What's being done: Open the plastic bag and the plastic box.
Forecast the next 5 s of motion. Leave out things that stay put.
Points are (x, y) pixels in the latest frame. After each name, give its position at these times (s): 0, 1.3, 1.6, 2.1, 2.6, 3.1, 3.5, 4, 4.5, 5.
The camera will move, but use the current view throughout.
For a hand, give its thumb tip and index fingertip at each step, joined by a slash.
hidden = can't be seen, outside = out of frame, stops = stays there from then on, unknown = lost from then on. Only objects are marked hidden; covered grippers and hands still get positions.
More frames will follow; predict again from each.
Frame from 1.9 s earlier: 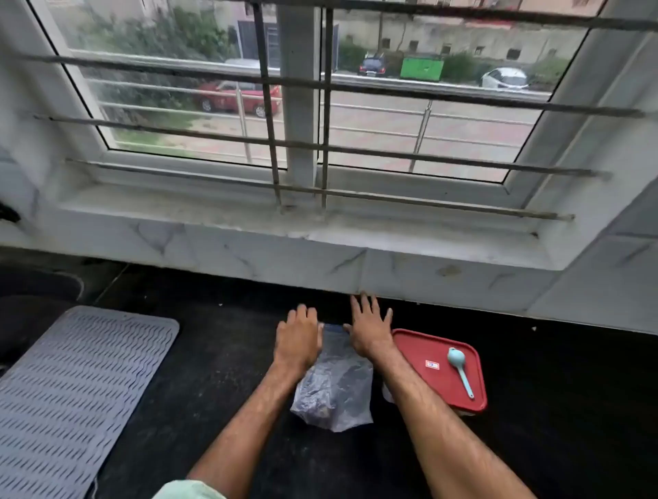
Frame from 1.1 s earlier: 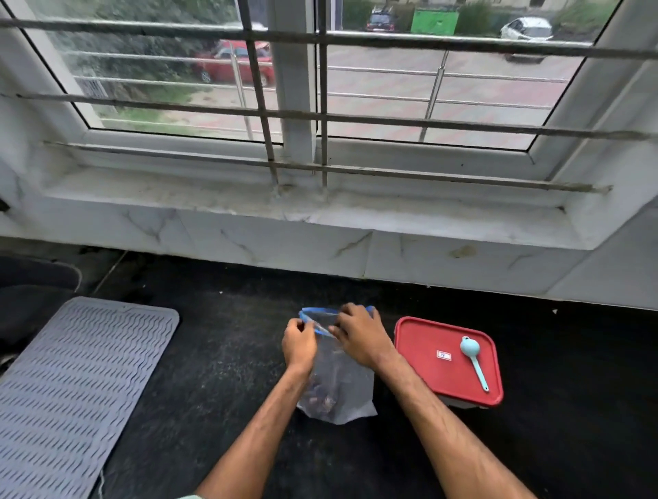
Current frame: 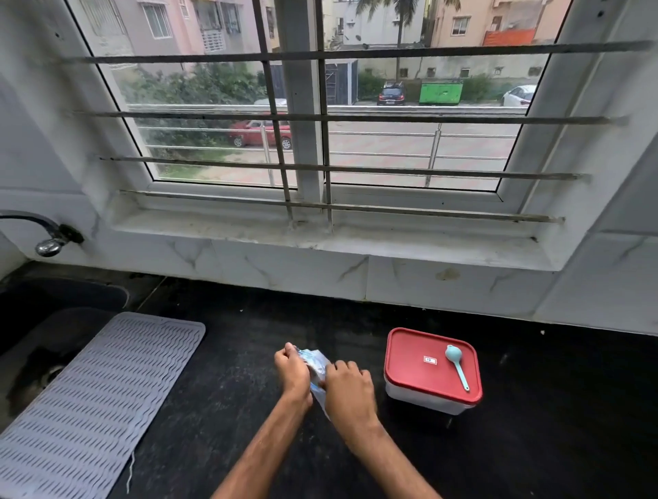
clear zip bag with blue seal: (316, 372) (333, 379) (322, 378) (325, 387) (330, 388) (328, 389) (324, 401) (323, 393) (324, 397) (321, 389)
left hand: (287, 344)/(298, 350) (312, 355)/(315, 362) (310, 364)/(317, 370) (314, 360)/(319, 373) (334, 371)/(323, 384) (311, 377)/(315, 376) (325, 371)/(315, 373) (304, 392)/(296, 387) (310, 382)/(301, 378) (303, 375)/(302, 365)
right hand: (326, 392)/(329, 380) (339, 352)/(338, 341) (331, 364)/(326, 365) (320, 349)/(334, 348) (344, 354)/(331, 360) (340, 360)/(335, 358) (329, 373)/(336, 368) (344, 384)/(345, 384) (328, 374)/(338, 366) (335, 375)/(335, 340)

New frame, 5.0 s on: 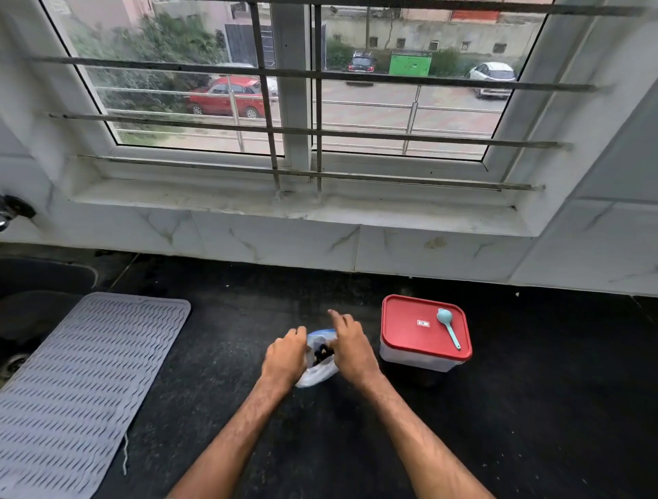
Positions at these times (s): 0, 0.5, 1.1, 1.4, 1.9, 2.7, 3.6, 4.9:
clear zip bag with blue seal: (320, 358) (322, 355) (313, 345) stops
red plastic lid: (426, 327) (426, 327) (426, 327) (426, 327) (426, 327) (422, 348) (438, 340) (479, 317)
light blue measuring scoop: (448, 325) (448, 325) (448, 325) (450, 322) (502, 336) (489, 377) stops
left hand: (302, 346)/(300, 335) (308, 345)/(303, 325) (382, 325)/(381, 290) (451, 352)/(421, 297) (441, 383)/(408, 320) (413, 392)/(374, 321) (405, 387)/(400, 325) (453, 379)/(401, 314)
right hand: (334, 343)/(332, 309) (336, 354)/(349, 342) (411, 304)/(415, 296) (452, 322)/(448, 312) (497, 341)/(497, 322) (384, 368)/(395, 327) (412, 323)/(415, 325) (449, 324)/(445, 319)

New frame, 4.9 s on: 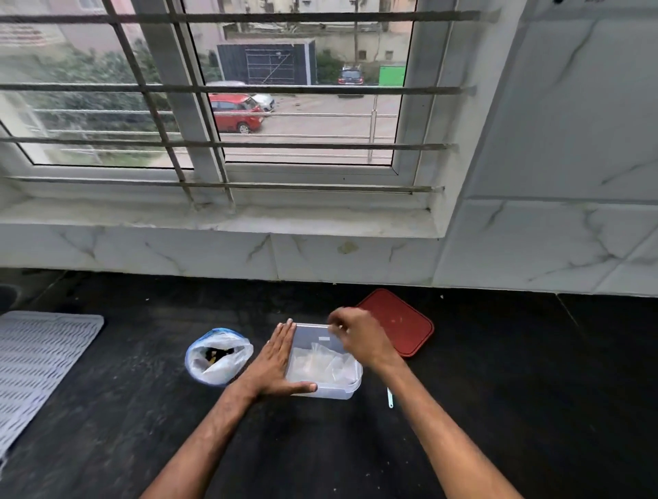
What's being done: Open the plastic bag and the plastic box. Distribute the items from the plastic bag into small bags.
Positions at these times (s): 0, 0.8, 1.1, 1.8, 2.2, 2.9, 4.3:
small translucent pouch: hidden (296, 345) (269, 335) (252, 327) (243, 324) (240, 335) (273, 417)
left hand: (319, 385)/(291, 320) (292, 338)/(291, 339) (267, 329)/(260, 332) (242, 327)/(237, 328) (253, 361)/(254, 299) (249, 344)/(246, 332) (281, 427)/(260, 376)
right hand: (331, 329)/(330, 324) (301, 346)/(302, 320) (259, 332)/(276, 321) (263, 320)/(273, 318) (254, 319)/(246, 317) (215, 358)/(232, 347) (289, 407)/(284, 399)

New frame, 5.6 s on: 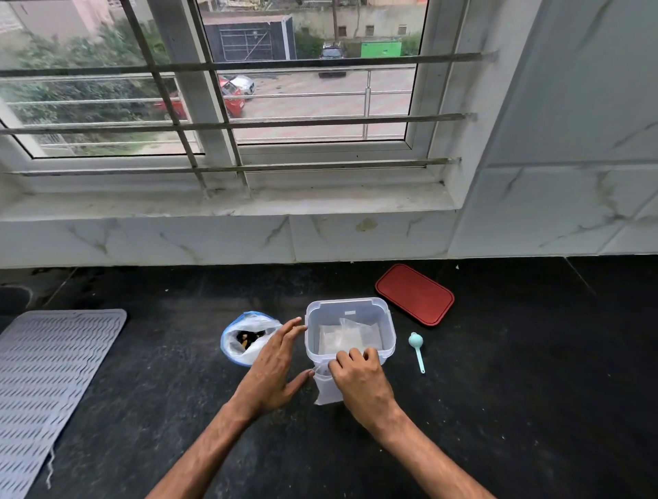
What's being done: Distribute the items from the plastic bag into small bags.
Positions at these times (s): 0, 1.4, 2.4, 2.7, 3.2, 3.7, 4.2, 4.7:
light blue measuring scoop: (417, 348) (262, 322) (253, 339) (251, 344) (246, 341) (248, 339) (316, 321) (334, 352)
left hand: (315, 369)/(306, 324) (240, 337)/(221, 344) (237, 347)/(228, 338) (226, 353)/(233, 336) (220, 347)/(224, 332) (193, 329)/(186, 321) (353, 380)/(303, 372) (348, 370)/(322, 364)
right hand: (356, 406)/(345, 380) (263, 329)/(266, 319) (256, 349)/(251, 357) (256, 348)/(253, 357) (251, 343)/(245, 353) (253, 338)/(253, 344) (321, 320)/(320, 325) (339, 347)/(341, 354)

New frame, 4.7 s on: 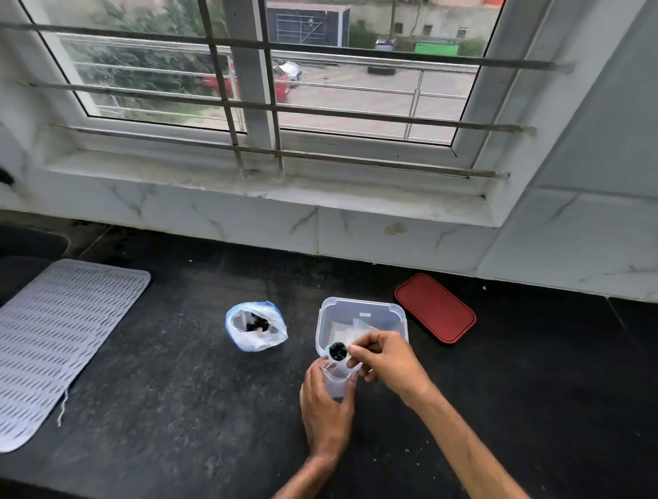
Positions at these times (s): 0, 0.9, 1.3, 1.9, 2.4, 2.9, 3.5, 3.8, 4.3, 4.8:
clear zip bag with blue seal: (256, 326) (256, 326) (256, 326) (256, 326) (250, 327) (242, 329) stops
light blue measuring scoop: (345, 352) (351, 354) (356, 357) (332, 334) (256, 320) (250, 327) (252, 332) (253, 329) (265, 324) (337, 352)
left hand: (356, 373)/(330, 362) (354, 366)/(341, 353) (361, 378)/(340, 365) (312, 363)/(292, 346) (245, 331)/(234, 340) (240, 338)/(232, 330) (236, 322)/(231, 323) (240, 322)/(231, 320) (204, 318)/(199, 313) (336, 380)/(326, 364)
right hand: (351, 348)/(352, 356) (352, 357)/(349, 351) (355, 353)/(358, 356) (336, 333)/(334, 334) (263, 323)/(260, 322) (258, 333)/(255, 337) (259, 341)/(253, 336) (261, 338)/(255, 334) (275, 329)/(268, 327) (348, 357)/(342, 354)

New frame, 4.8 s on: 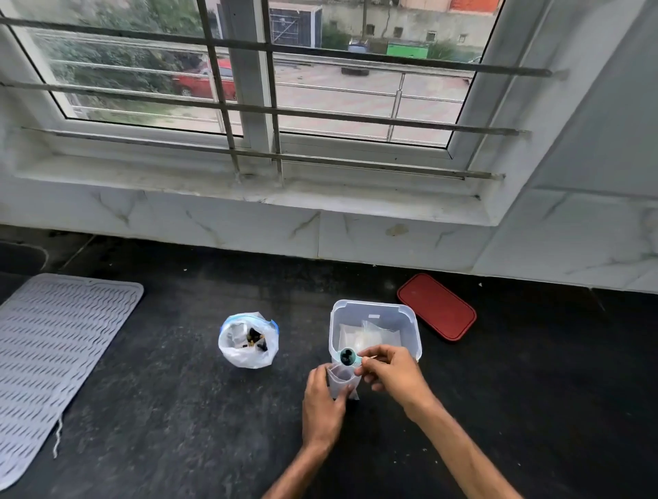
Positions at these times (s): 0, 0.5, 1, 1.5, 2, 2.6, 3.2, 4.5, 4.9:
clear zip bag with blue seal: (249, 341) (249, 341) (249, 341) (252, 338) (248, 339) (243, 335) (234, 339) stops
light blue measuring scoop: (355, 358) (351, 369) (334, 349) (256, 331) (256, 335) (255, 340) (312, 333) (407, 359) (458, 382)
small translucent pouch: (342, 381) (344, 385) (342, 381) (342, 381) (342, 381) (342, 381) (342, 381) (352, 385) (369, 386)
left hand: (352, 386)/(340, 370) (347, 389)/(340, 370) (320, 371)/(299, 350) (245, 342)/(239, 352) (242, 341)/(238, 340) (229, 334)/(220, 328) (310, 372)/(299, 353) (338, 379)/(340, 376) (361, 381)/(360, 377)
right hand: (366, 362)/(360, 360) (365, 382)/(354, 373) (337, 353)/(334, 347) (265, 337)/(264, 338) (261, 344)/(254, 351) (267, 340)/(258, 339) (325, 338)/(314, 334) (411, 368)/(415, 359) (458, 396)/(460, 388)

